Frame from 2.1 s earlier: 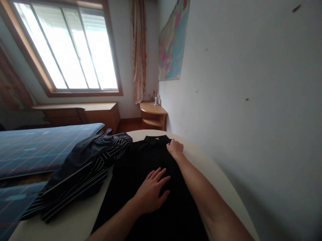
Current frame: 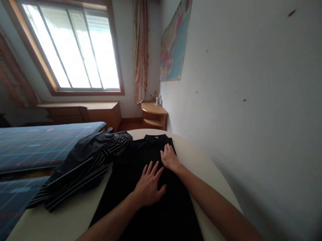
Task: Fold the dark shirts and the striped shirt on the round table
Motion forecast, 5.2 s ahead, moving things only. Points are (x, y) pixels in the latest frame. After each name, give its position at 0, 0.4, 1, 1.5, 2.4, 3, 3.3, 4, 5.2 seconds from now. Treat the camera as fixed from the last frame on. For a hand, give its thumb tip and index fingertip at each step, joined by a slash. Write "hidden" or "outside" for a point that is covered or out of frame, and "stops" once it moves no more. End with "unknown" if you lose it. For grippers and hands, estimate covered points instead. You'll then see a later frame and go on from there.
black shirt: (147, 179) (155, 183) (163, 180) (163, 179) (163, 179) (162, 175) (162, 171) stops
left hand: (165, 187)/(164, 168) (173, 183)/(170, 165) (175, 168)/(172, 157) (134, 147)/(135, 148) (129, 137)/(129, 130) (131, 151)/(132, 139) (129, 152)/(134, 142) (141, 152)/(142, 143) (135, 158)/(137, 159)
right hand: (161, 150)/(166, 144) (165, 153)/(170, 147) (174, 148)/(175, 144) (172, 150)/(171, 147) (145, 177)/(145, 160) (147, 155)/(147, 147) (142, 149)/(143, 143) (146, 142)/(146, 143) (151, 143)/(152, 141)

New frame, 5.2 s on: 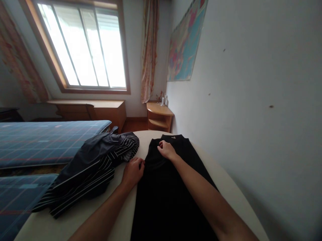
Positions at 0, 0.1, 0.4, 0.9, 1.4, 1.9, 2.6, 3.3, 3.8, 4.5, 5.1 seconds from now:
black shirt: (172, 180) (171, 178) (171, 176) (171, 177) (172, 176) (173, 178) (179, 182) (186, 187) (177, 183) (179, 174) (178, 171)
left hand: (142, 163)/(144, 165) (143, 162)/(145, 163) (142, 164)/(145, 159) (143, 162)/(143, 165) (142, 164)/(142, 166) (144, 163)/(143, 165) (164, 157)/(161, 159) (186, 184)/(181, 169) (175, 178)/(174, 163) (176, 188)/(177, 169) (175, 188)/(177, 168)
right hand: (158, 147)/(159, 144) (155, 145)/(156, 140) (153, 140)/(150, 140) (148, 146)/(150, 142) (148, 147)/(154, 141) (144, 147)/(152, 141) (158, 145)/(156, 145) (182, 154)/(179, 150) (177, 160)/(176, 157) (164, 138)/(165, 135) (167, 134)/(168, 134)

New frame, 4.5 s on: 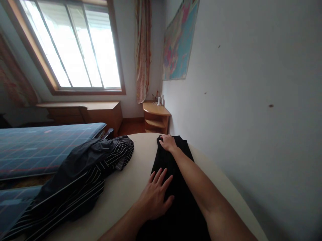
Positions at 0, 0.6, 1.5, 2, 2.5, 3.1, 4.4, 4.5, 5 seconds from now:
black shirt: (176, 181) (175, 178) (176, 181) (174, 185) (175, 192) (174, 206) (180, 213) stops
left hand: (172, 199)/(174, 176) (172, 199)/(174, 176) (176, 198)/(172, 175) (176, 198)/(171, 174) (175, 196)/(171, 174) outside outside outside outside
right hand: (160, 141)/(160, 138) (163, 137)/(164, 136) (164, 142)/(162, 140) (166, 147)/(164, 144) (168, 168)/(170, 160) (174, 172)/(170, 169) (177, 173)/(171, 169) (177, 172)/(172, 169) (176, 175)/(173, 166)

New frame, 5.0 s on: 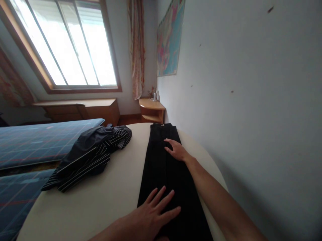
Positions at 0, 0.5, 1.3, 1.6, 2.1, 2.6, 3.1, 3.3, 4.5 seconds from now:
black shirt: (167, 169) (168, 171) (165, 163) (165, 163) (167, 171) (160, 164) stops
left hand: (163, 238)/(181, 211) (159, 213)/(172, 191) (160, 205)/(169, 187) (162, 206)/(169, 186) (158, 214)/(168, 185) (152, 187)/(156, 169) (149, 201)/(158, 179) (150, 217)/(162, 189) (141, 228)/(151, 218)
right hand: (166, 148)/(164, 143) (162, 151)/(162, 149) (141, 138)/(145, 133) (142, 135)/(146, 131) (159, 154)/(159, 145) (151, 148)/(154, 141) (157, 150)/(156, 144) (160, 165)/(158, 155) (169, 218)/(163, 208)

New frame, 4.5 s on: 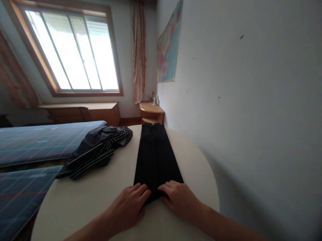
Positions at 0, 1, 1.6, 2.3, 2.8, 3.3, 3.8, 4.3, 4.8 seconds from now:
black shirt: (156, 157) (156, 154) (156, 168) (155, 166) (157, 184) (156, 179) (157, 190) (156, 180) (155, 179)
left hand: (141, 206)/(149, 199) (143, 155)/(149, 152) (140, 175)/(147, 172) (143, 157)/(147, 157) (143, 175)/(144, 175) (143, 156)/(145, 154) (142, 171)/(143, 170) (141, 145)/(142, 143) (139, 147)/(140, 145)
right hand: (164, 199)/(159, 192) (170, 153)/(165, 151) (168, 175)/(166, 170) (164, 157)/(163, 155) (165, 174)/(164, 171) (163, 154)/(160, 152) (164, 167)/(162, 166) (164, 144)/(162, 143) (161, 145)/(159, 143)

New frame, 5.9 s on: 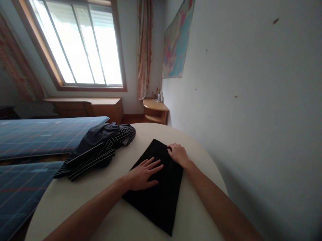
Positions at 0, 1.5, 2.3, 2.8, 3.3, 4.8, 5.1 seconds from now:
black shirt: (158, 179) (162, 163) stops
left hand: (157, 182)/(164, 166) (163, 186)/(165, 169) (163, 187)/(165, 169) (158, 173)/(162, 166) (154, 174)/(157, 160) (155, 173)/(158, 158) (154, 174)/(161, 162)
right hand: (169, 149)/(168, 148) (158, 159)/(159, 152) (163, 153)/(165, 147) (164, 152)/(165, 147) (163, 152)/(165, 147) (168, 149)/(169, 145) (182, 148)/(186, 148)

